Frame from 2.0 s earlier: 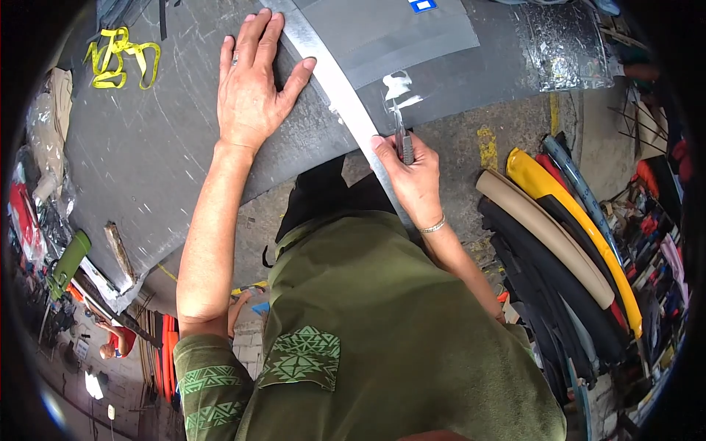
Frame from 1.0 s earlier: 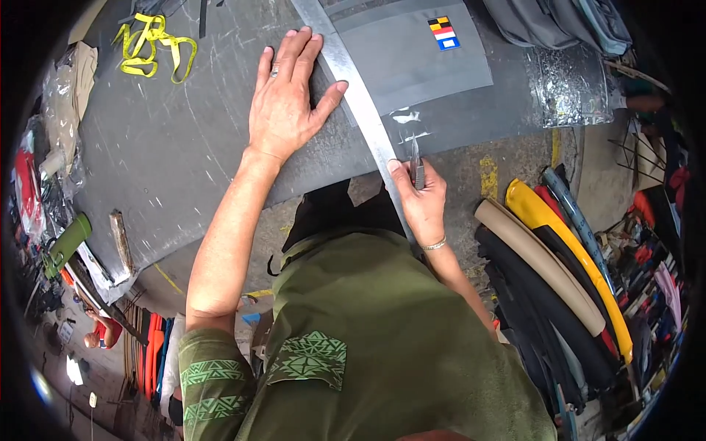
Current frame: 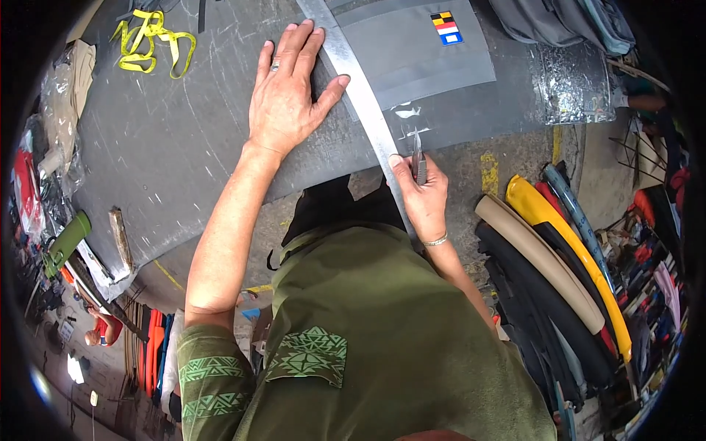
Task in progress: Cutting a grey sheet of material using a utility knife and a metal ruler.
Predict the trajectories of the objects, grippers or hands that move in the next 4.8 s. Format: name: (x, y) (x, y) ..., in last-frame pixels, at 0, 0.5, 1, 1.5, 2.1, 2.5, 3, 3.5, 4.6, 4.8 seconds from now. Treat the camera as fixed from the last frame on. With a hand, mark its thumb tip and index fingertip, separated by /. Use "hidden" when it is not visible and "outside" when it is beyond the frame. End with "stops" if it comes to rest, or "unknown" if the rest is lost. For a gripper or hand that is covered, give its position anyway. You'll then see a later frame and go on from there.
long metal ruler: (352, 75) (351, 88) (359, 92) (361, 92) (364, 112) stops
black and red utility knife: (420, 163) (419, 157) (421, 155) (421, 154) (424, 138) (391, 125) (393, 125) (395, 125) (409, 128) (466, 151)
left hand: (350, 81)/(324, 32) (366, 110)/(328, 26) (366, 100)/(335, 27) (343, 88)/(326, 28) (369, 95)/(332, 23) (356, 92)/(321, 28) (367, 110)/(339, 29) (362, 100)/(328, 29) (363, 108)/(338, 31) (368, 97)/(329, 25)
right hand: (396, 161)/(403, 168) (396, 155)/(402, 165) (398, 153)/(405, 163) (399, 152)/(403, 161) (427, 159)/(435, 124) (405, 149)/(401, 107) (408, 151)/(402, 110) (408, 150)/(402, 110) (411, 154)/(410, 102) (483, 162)/(455, 91)

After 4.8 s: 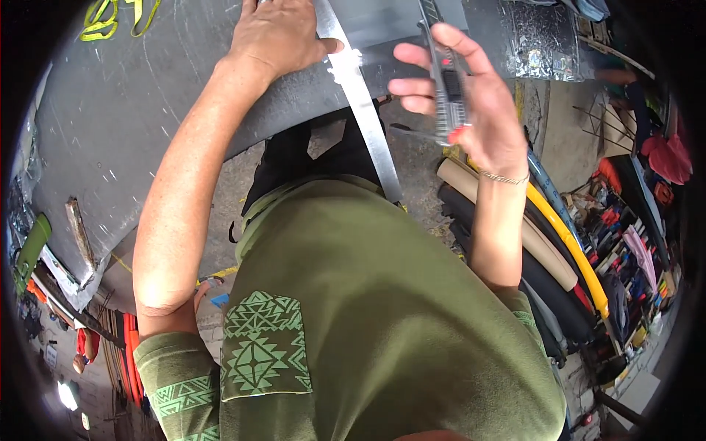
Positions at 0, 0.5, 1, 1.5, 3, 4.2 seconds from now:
black and red utility knife: (446, 79) (471, 17) (346, 24) (346, 29) (347, 31) hidden
right hand: (467, 85)/(430, 28) (421, 11)/outside outside outside outside outside

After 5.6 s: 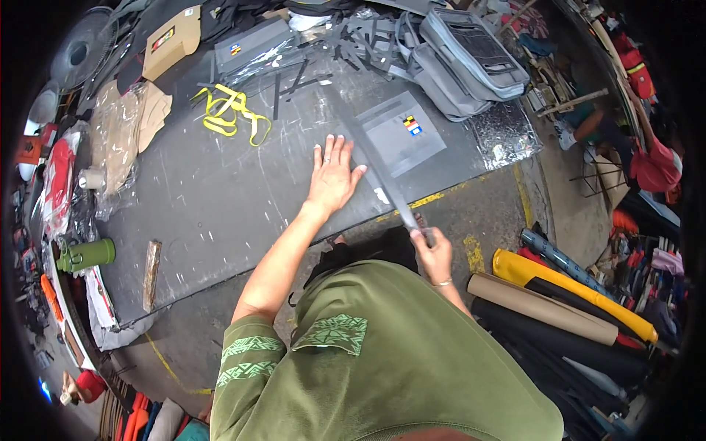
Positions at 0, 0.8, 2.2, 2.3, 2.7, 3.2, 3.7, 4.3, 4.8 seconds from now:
long metal ruler: (367, 152) (445, 133) (350, 161) stops
black and red utility knife: (426, 232) (468, 235) (387, 226) stops
grey sheet with colourful flag patch: (397, 135) (369, 148) (393, 160) stops
left hand: (366, 170)/(351, 144) (350, 179)/(346, 158) (356, 168)/(337, 136) unknown
right hand: (421, 234)/(425, 235) (457, 225)/(458, 241) (384, 233)/(393, 209) stops

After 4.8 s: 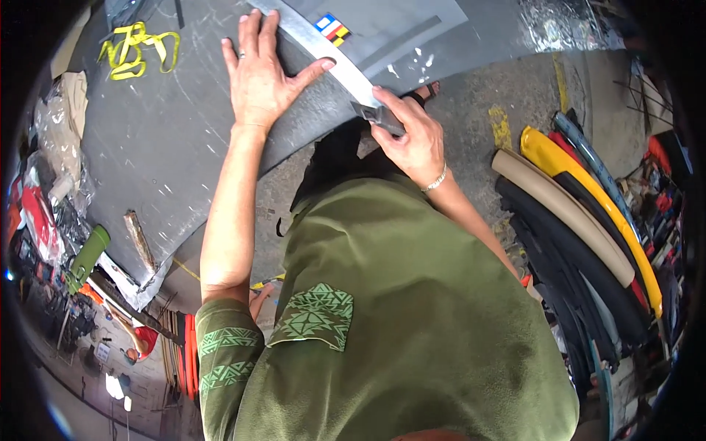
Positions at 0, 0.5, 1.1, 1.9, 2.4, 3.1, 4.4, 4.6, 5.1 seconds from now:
long metal ruler: (312, 41) (305, 36) (307, 38) (308, 40) (319, 43) (340, 61) stops
black and red utility knife: (382, 118) (383, 122) (385, 126) (386, 127) (387, 121) (436, 105) (320, 24) (320, 25) (315, 22)
left hand: (335, 66)/(277, 13) (333, 65)/(276, 17) (333, 65)/(280, 15) (335, 68)/(278, 18) (328, 64)/(277, 15) (343, 67)/(298, 20) stops
right hand: (382, 127)/(381, 91) (383, 129)/(380, 91) (386, 131)/(381, 93) (384, 138)/(381, 92) (384, 128)/(382, 89) (427, 108)/(434, 72) (346, 42)/(322, 12) (346, 42)/(322, 12) (341, 39)/(314, 7)

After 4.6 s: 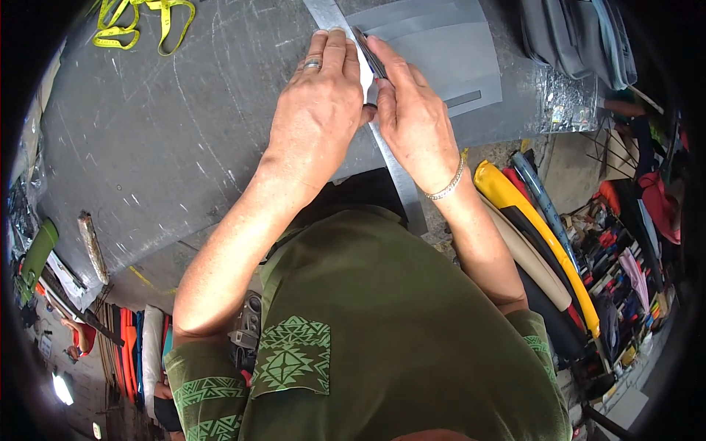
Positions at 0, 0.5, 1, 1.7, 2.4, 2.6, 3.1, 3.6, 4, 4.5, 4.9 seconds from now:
black and red utility knife: (371, 57) (370, 59) (376, 68) (547, 26) (352, 20) (351, 22) (349, 26) (356, 24) (356, 23) (352, 27) (496, 24)
left hand: (364, 106)/(352, 45) (368, 108)/(349, 44) (370, 104)/(353, 43) (370, 101)/(350, 37) (366, 100)/(348, 40) (364, 101)/(350, 39) (360, 101)/(343, 41) (368, 103)/(351, 40) (368, 106)/(352, 40) (368, 106)/(348, 43) (370, 92)/(354, 34)
right hand: (391, 87)/(380, 45) (391, 85)/(377, 37) (394, 86)/(380, 38) (485, 14)/(493, 22) outside outside outside outside outside outside outside

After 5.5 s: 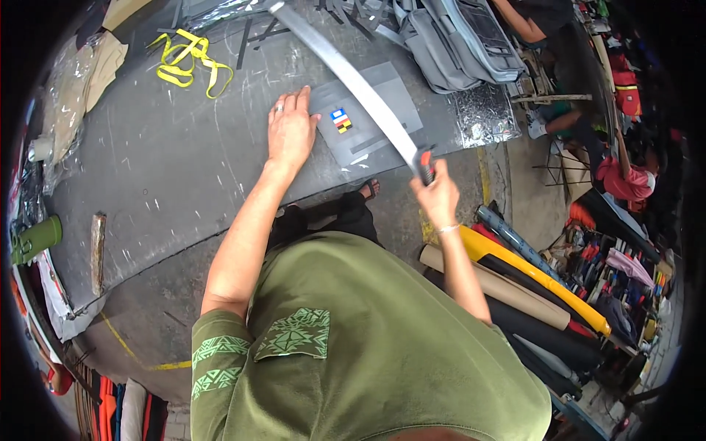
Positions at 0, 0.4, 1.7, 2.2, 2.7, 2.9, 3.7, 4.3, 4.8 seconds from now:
long metal ruler: (353, 79) (335, 36) (325, 38) (325, 38) (325, 38) (325, 38) (325, 38) (384, 72) (403, 84)
black and red utility knife: (425, 165) (414, 90) (379, 73) (379, 73) (379, 73) (379, 73) (399, 80) (413, 153) (448, 127)
grey sheet with colourful flag patch: (365, 115) (346, 124) (309, 154) (311, 140) (310, 141) (308, 139) (289, 141) (271, 135) (313, 139)
narrow grey strip: hidden hidden (296, 109) (396, 140) (339, 91) hidden hidden hidden hidden
left hand: (318, 116)/(308, 87) (300, 112)/(296, 103) (280, 106)/(282, 102) (267, 101)/(259, 87) (268, 105)/(264, 107) (264, 104)/(265, 104) (241, 126)/(236, 109) (257, 145)/(246, 125) (276, 150)/(272, 120)
right hand: (419, 178)/(435, 172) (407, 101)/(427, 91) (320, 120)/(321, 115) (448, 128)/(444, 124) (345, 97)/(346, 99) (335, 5)/outside (400, 89)/(424, 75) (402, 137)/(412, 132) (411, 127)/(408, 96)

